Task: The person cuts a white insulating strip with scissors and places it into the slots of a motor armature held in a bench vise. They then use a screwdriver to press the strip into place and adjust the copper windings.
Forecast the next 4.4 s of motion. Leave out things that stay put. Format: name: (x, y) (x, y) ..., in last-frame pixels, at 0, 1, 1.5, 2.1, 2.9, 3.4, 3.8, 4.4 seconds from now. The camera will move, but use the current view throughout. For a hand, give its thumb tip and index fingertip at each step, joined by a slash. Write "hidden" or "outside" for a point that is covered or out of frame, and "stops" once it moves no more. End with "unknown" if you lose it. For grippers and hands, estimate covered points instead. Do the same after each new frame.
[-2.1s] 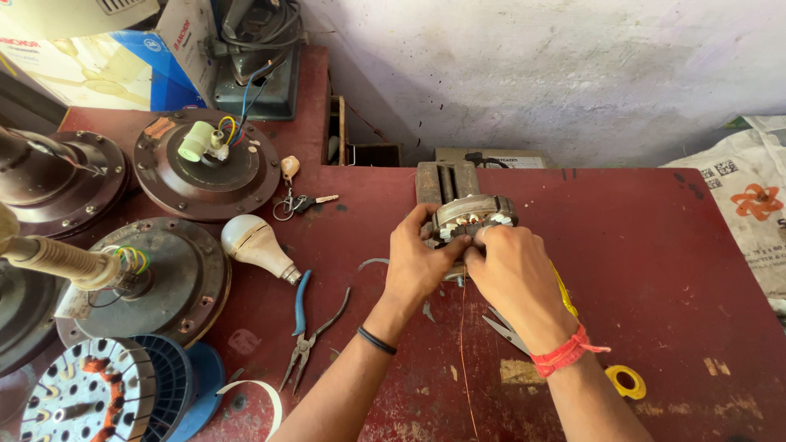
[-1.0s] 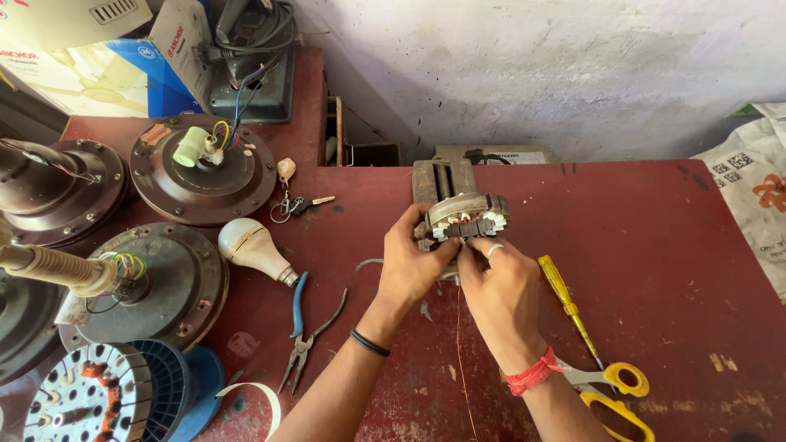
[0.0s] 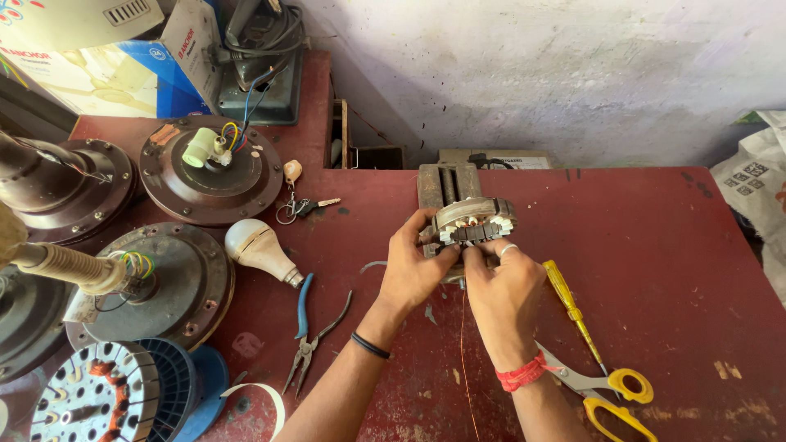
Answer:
left hand: (455, 246)/(447, 218) (446, 248)/(446, 217) (444, 252)/(446, 217) (459, 263)/(446, 218) (402, 238)/(404, 226) (413, 246)/(418, 234) (419, 251)/(424, 242) (420, 254)/(424, 237)
right hand: (473, 247)/(475, 248) (467, 247)/(467, 246) (467, 245)/(468, 245) (465, 261)/(470, 244) (469, 246)/(472, 224) (466, 245)/(471, 224) (465, 246)/(468, 226) (461, 246)/(465, 220)

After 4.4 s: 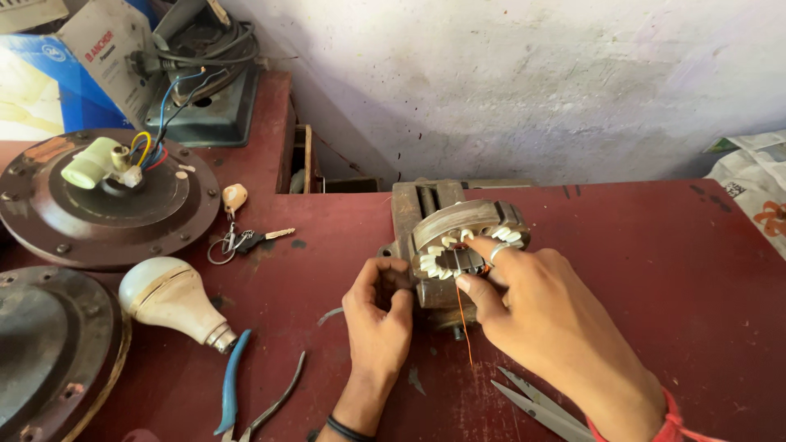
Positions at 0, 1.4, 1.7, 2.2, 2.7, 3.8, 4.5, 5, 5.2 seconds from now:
left hand: (401, 293)/(405, 269) (440, 306)/(412, 244) (438, 308)/(415, 246) (450, 298)/(432, 234) (464, 282)/(445, 235) (473, 285)/(450, 237) (382, 284)/(393, 269) (386, 289)/(392, 277) (389, 288)/(396, 278)
right hand: (461, 278)/(463, 240) (456, 279)/(456, 237) (460, 274)/(460, 240) (528, 299)/(521, 259) (479, 272)/(471, 213) (479, 276)/(474, 222) (579, 290)/(570, 280) outside outside

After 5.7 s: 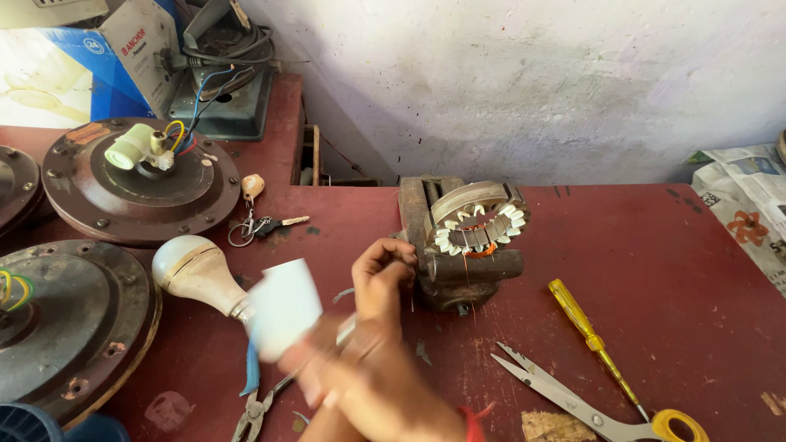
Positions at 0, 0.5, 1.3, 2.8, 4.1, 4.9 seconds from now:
long curled white insulating strip: (284, 307) (352, 276) (331, 277) (368, 256) (336, 237) (294, 245)
left hand: (402, 268)/(405, 252) (358, 246)/(386, 240) (369, 236)/(372, 235) (361, 232)/(382, 242) (363, 280)/(380, 270) (331, 230)/(328, 240)
right hand: (311, 345)/(295, 339) (381, 272)/(364, 277) (381, 280)/(367, 287) (360, 294)/(354, 298) (383, 272)/(379, 286) (446, 367)/(436, 354)

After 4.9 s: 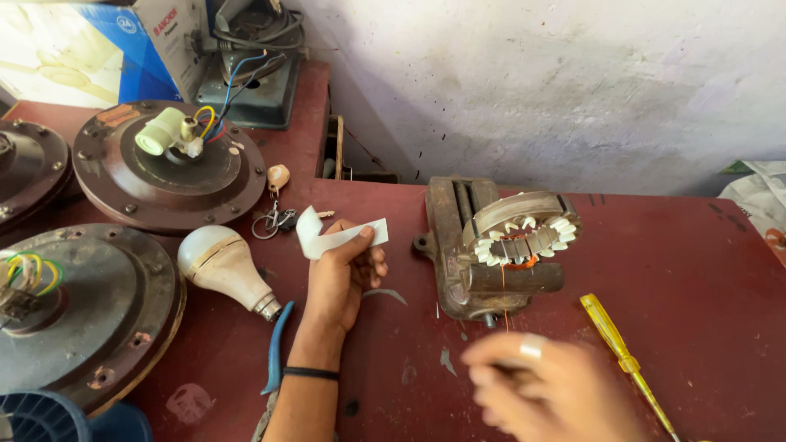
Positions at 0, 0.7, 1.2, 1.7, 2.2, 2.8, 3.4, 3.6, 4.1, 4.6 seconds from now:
yellow-handled scissors: (598, 409) (598, 409) (579, 392) (554, 372) (393, 314) (420, 291) (416, 283) (386, 272) (398, 298) (403, 289)
long curled white insulating strip: (329, 241) (338, 235) (340, 233) (341, 220) (329, 219) (328, 207) (320, 223) (329, 225) (300, 210) (310, 230)
left hand: (368, 228)/(365, 238) (364, 225)/(373, 227) (363, 227)/(376, 233) (354, 224)/(371, 225) (356, 220)/(371, 221) (355, 215)/(361, 219) (356, 219)/(358, 218) (353, 218)/(355, 220) (338, 204)/(343, 205) (360, 192)/(371, 198)
right hand: (485, 382)/(474, 366) (514, 427)/(511, 399) unknown

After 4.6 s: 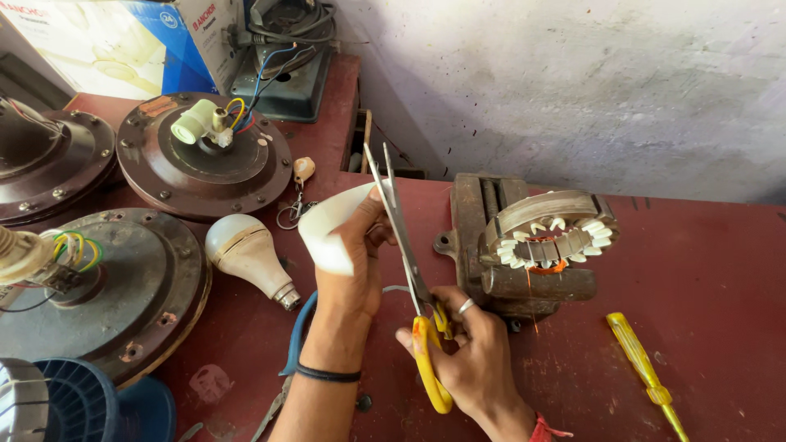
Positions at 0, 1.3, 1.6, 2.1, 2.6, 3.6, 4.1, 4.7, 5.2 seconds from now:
yellow-handled scissors: (418, 292) (426, 294) (426, 293) (421, 291) (418, 281) (418, 318) (438, 378) (454, 410) (460, 430)
long curled white insulating strip: (327, 227) (347, 234) (347, 233) (347, 228) (375, 194) (371, 276) (373, 291) (340, 316) (367, 327)
left hand: (378, 190)/(389, 197) (383, 189)/(393, 194) (382, 189)/(390, 192) (378, 193)/(382, 191) (385, 197)/(394, 191) (405, 275)/(408, 254) (399, 285)/(408, 271) (386, 297)/(385, 286) (406, 319)/(399, 309)
right hand: (402, 333)/(423, 306) (409, 331)/(426, 311) (409, 331)/(424, 310) (410, 332)/(424, 315) (399, 307)/(419, 300) (414, 342)/(436, 306) (432, 424)/(442, 402) outside/(472, 429) outside

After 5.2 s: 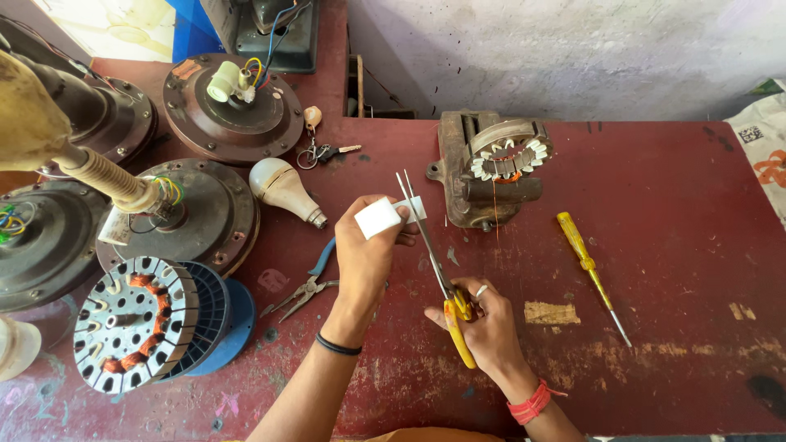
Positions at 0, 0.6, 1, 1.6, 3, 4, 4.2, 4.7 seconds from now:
yellow-handled scissors: (442, 280) (446, 283) (444, 283) (448, 290) (422, 301) (427, 309) stops
long curled white insulating strip: (379, 216) (394, 228) (393, 229) (397, 228) (388, 216) (379, 223) stops
small white insulation piece: hidden hidden hidden (431, 216) (441, 210) (445, 212) (438, 222) (440, 238)
left hand: (404, 208)/(399, 205) (411, 212)/(407, 208) (412, 211)/(407, 207) (408, 220)/(411, 211) (402, 223)/(389, 213) (437, 217)/(441, 203) (427, 221)/(430, 215) (436, 245)/(442, 225)
right hand: (428, 315)/(449, 294) (429, 319)/(441, 308) (430, 318)/(443, 310) (432, 324)/(443, 324) (444, 332)/(451, 314) (454, 318)/(455, 314) (461, 314)/(460, 310) (461, 301)/(462, 294)

